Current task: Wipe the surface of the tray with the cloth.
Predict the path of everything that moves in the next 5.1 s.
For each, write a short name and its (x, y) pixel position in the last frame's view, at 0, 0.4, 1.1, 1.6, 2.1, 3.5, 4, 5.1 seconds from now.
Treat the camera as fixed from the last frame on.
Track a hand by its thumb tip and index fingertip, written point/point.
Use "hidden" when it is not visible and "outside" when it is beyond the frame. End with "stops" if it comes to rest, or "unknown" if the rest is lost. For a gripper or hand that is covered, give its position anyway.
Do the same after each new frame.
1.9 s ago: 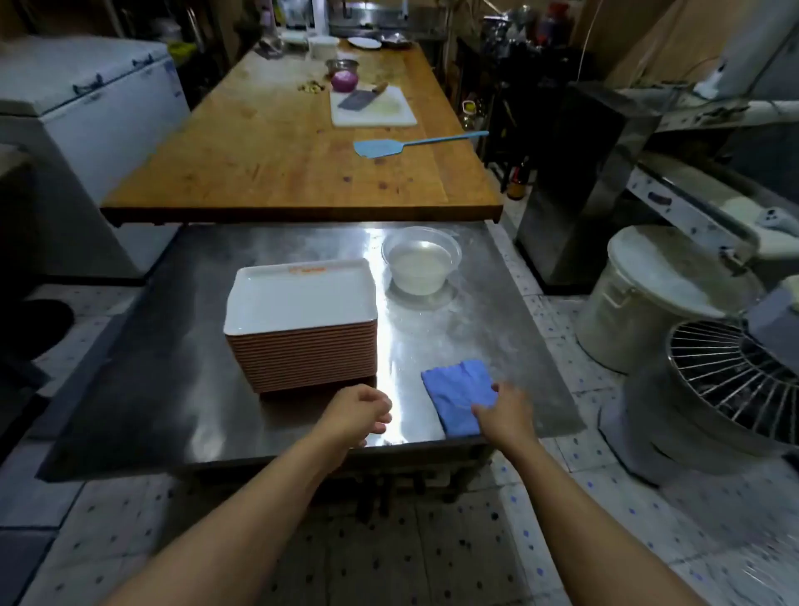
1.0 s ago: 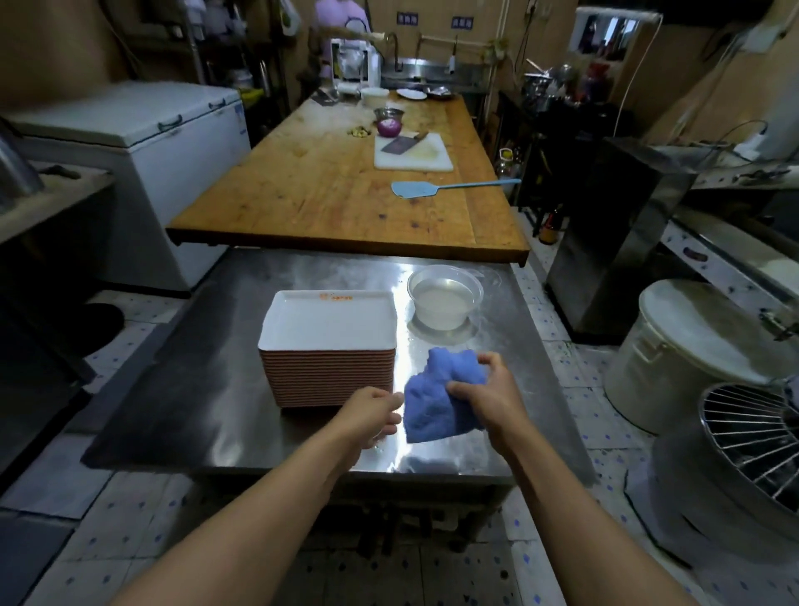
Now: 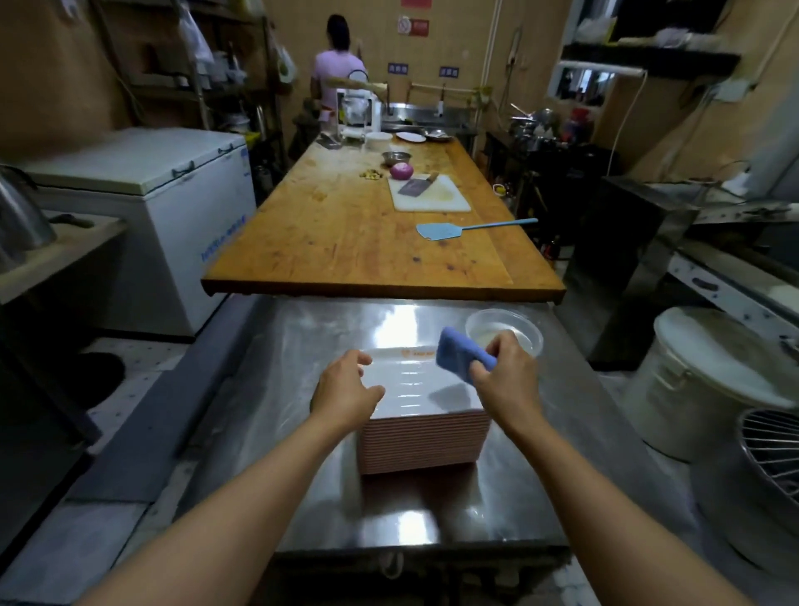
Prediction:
blue cloth: (461, 356) (456, 373) (370, 360) (373, 397) (467, 368) (498, 379) (523, 384) (379, 215)
red and white rectangular tray: (418, 381) (418, 381) (418, 381) (418, 381) (418, 381) (424, 378) (433, 365) (381, 346)
left hand: (381, 386)/(367, 360) (357, 391)/(358, 374) (360, 407)/(363, 363) (353, 407)/(363, 366) (359, 405)/(360, 366) (436, 408)/(429, 396) (438, 373)/(431, 373) (337, 305)/(349, 315)
right hand: (482, 362)/(489, 358) (459, 395)/(455, 386) (381, 371)/(366, 357) (394, 412)/(371, 406) (470, 391)/(462, 375) (516, 394)/(505, 385) (534, 378)/(520, 358) (367, 263)/(362, 211)

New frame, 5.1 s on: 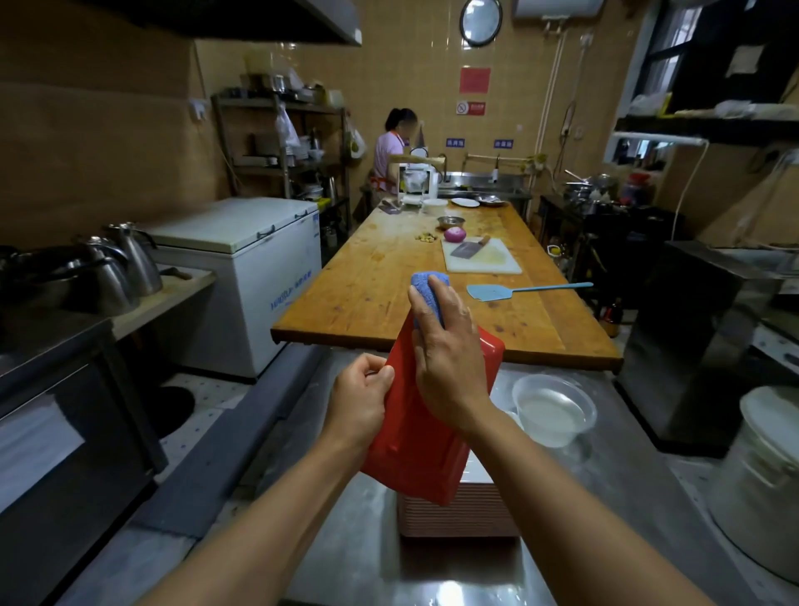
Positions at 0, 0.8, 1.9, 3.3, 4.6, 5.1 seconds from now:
blue cloth: (428, 289) (445, 346) (442, 333) (408, 336) (452, 399) (467, 393)
red and white rectangular tray: (424, 406) (388, 377) (385, 377) (370, 392) (398, 359) (409, 368)
left hand: (388, 365)/(398, 375) (346, 363)/(355, 366) (334, 365)/(345, 368) (325, 378)/(333, 381) (362, 359)/(369, 360) (374, 347)/(353, 303)
right hand: (416, 330)/(414, 286) (415, 368)/(446, 322) (464, 348)/(453, 332) (422, 325)/(439, 292) (436, 372)/(460, 359) (447, 382)/(458, 364)

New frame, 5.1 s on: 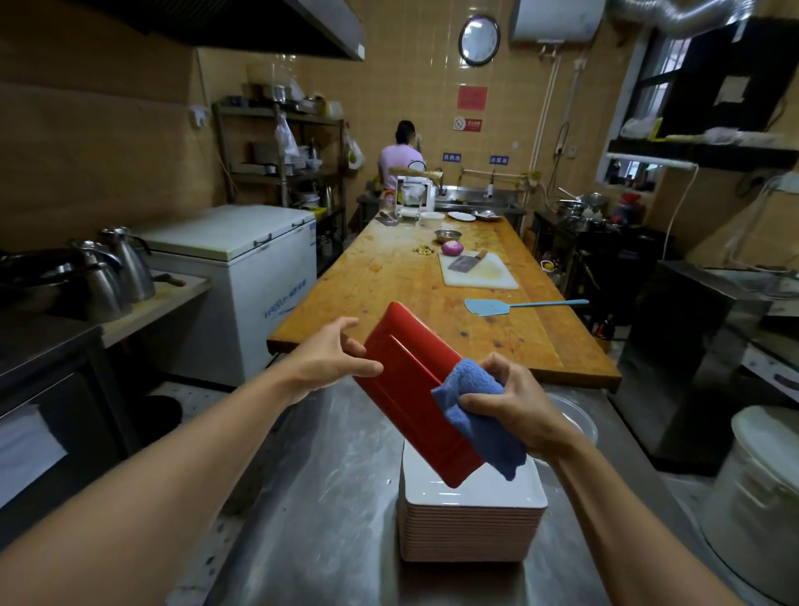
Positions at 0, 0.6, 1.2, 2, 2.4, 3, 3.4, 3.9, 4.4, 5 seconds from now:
blue cloth: (479, 416) (493, 409) (424, 358) (424, 395) (394, 372) (380, 398) (375, 402) (357, 440) (382, 444) (418, 453)
red and white rectangular tray: (422, 390) (406, 398) (408, 402) (396, 388) (379, 387) (348, 403) (313, 424) (281, 444) (297, 496) (301, 518)
left hand: (384, 366)/(361, 319) (381, 360)/(383, 344) (378, 365)/(377, 352) (370, 364)/(374, 381) (353, 366)/(355, 375) (321, 382)/(328, 394) (285, 408)/(283, 423) (275, 450)/(266, 445) (280, 550)/(288, 540) (311, 594)/(301, 557)
right hand: (460, 404)/(469, 385) (469, 393)/(475, 378) (426, 350)/(436, 331) (393, 424)/(400, 380) (380, 384)/(382, 345) (341, 426)/(361, 378) (365, 416)/(361, 387) (367, 422)/(353, 434) (393, 425)/(380, 436) (429, 429)/(415, 438)

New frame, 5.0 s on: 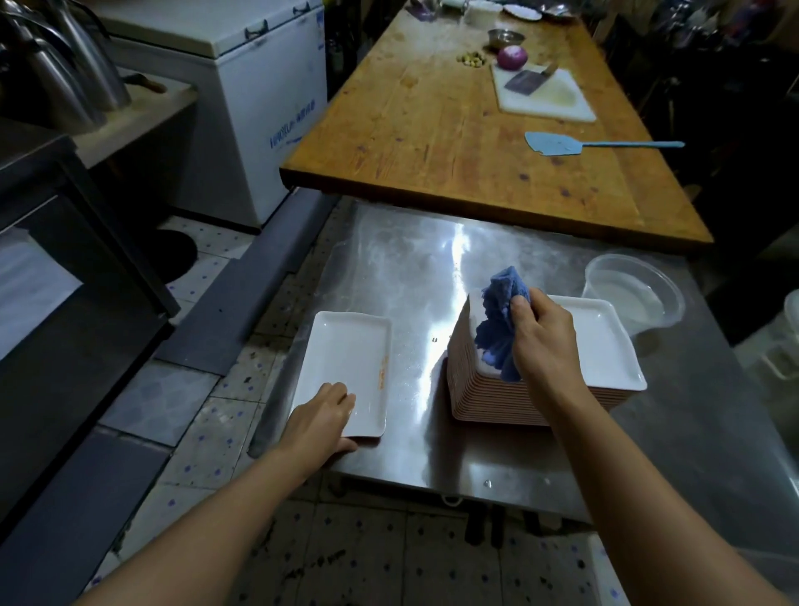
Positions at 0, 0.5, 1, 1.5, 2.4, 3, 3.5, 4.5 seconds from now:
blue cloth: (501, 322) (544, 307) (503, 317) (587, 310) (518, 352) (565, 318) (616, 368) (689, 388)
red and white rectangular tray: (581, 342) (581, 342) (581, 342) (581, 342) (581, 342) (581, 342) (581, 342) (597, 336)
left hand: (359, 442)/(346, 408) (458, 364)/(436, 340) (474, 364)/(477, 318) (467, 363)/(473, 322) (468, 368)/(477, 317) (470, 362)/(478, 320) (470, 355)/(474, 317) (568, 354)/(564, 350)
right hand: (519, 295)/(498, 305) (554, 302)/(546, 305) (490, 338)/(483, 325) (577, 333)/(578, 305) (509, 374)/(490, 360) (566, 349)/(553, 323) (629, 387)/(613, 394) (721, 380)/(685, 372)

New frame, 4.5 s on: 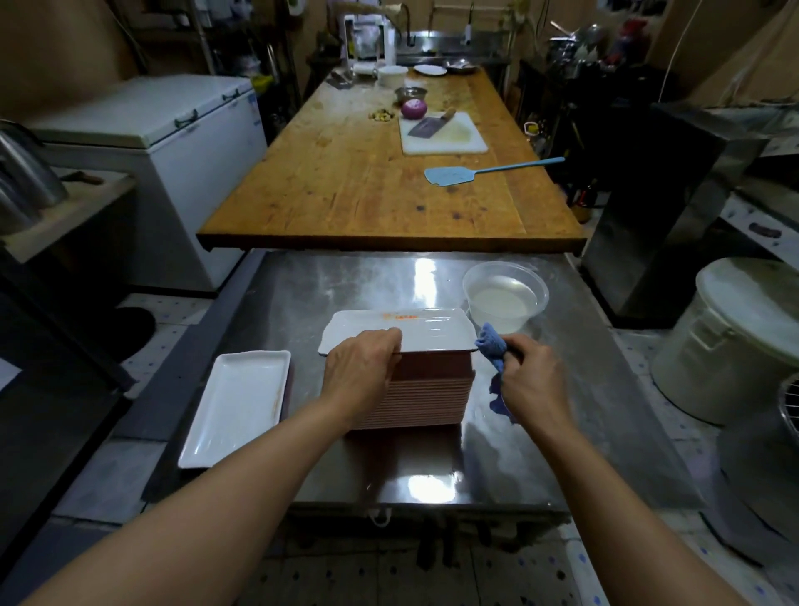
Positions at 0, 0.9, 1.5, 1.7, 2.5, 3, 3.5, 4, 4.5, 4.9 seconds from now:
blue cloth: (494, 362) (291, 245) (370, 261) (397, 247) (475, 331) (469, 276) (425, 230) (425, 273) (296, 310) (296, 280)
red and white rectangular tray: (402, 331) (277, 389) (268, 383) (304, 356) (371, 283) (361, 298) (325, 288) (327, 284) (318, 285) (264, 314)
left hand: (394, 351)/(391, 348) (258, 320)/(260, 336) (231, 335)/(244, 357) (258, 321)/(263, 338) (339, 229)/(271, 159) (324, 252)/(346, 202) (277, 256)/(292, 212) (289, 273)/(282, 256) (267, 261)/(280, 269) (225, 287)/(240, 290)
right hand: (515, 351)/(490, 349) (299, 271)/(294, 219) (377, 282)/(395, 226) (388, 282)/(425, 219) (444, 338)/(472, 268) (453, 294)/(443, 227) (443, 253)/(421, 191) (424, 322)/(418, 256) (258, 367)/(270, 295) (282, 308)/(291, 256)

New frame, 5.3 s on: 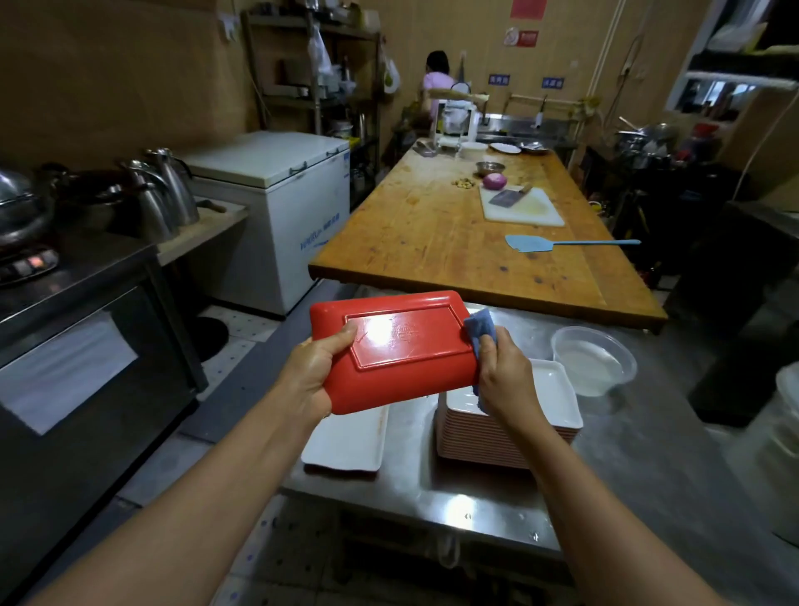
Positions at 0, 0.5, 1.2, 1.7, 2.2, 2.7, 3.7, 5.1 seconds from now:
blue cloth: (481, 337) (429, 359) (432, 384) (445, 392) (475, 393) (462, 359) (546, 402) (559, 405)
red and white rectangular tray: (397, 350) (345, 358) (346, 424) (345, 427) (347, 415) stops
left hand: (361, 329)/(358, 330) (343, 371)/(343, 359) (320, 480)/(331, 471) (352, 483)/(340, 456) (374, 461)/(353, 437) (451, 390)/(441, 369) (440, 398)/(445, 378) (441, 393)/(445, 378)
right hand: (484, 336)/(474, 341) (438, 354)/(434, 353) (438, 380)/(433, 376) (449, 388)/(446, 383) (481, 388)/(476, 386) (470, 358)/(468, 355) (562, 424)/(543, 419) (566, 414)/(560, 415)

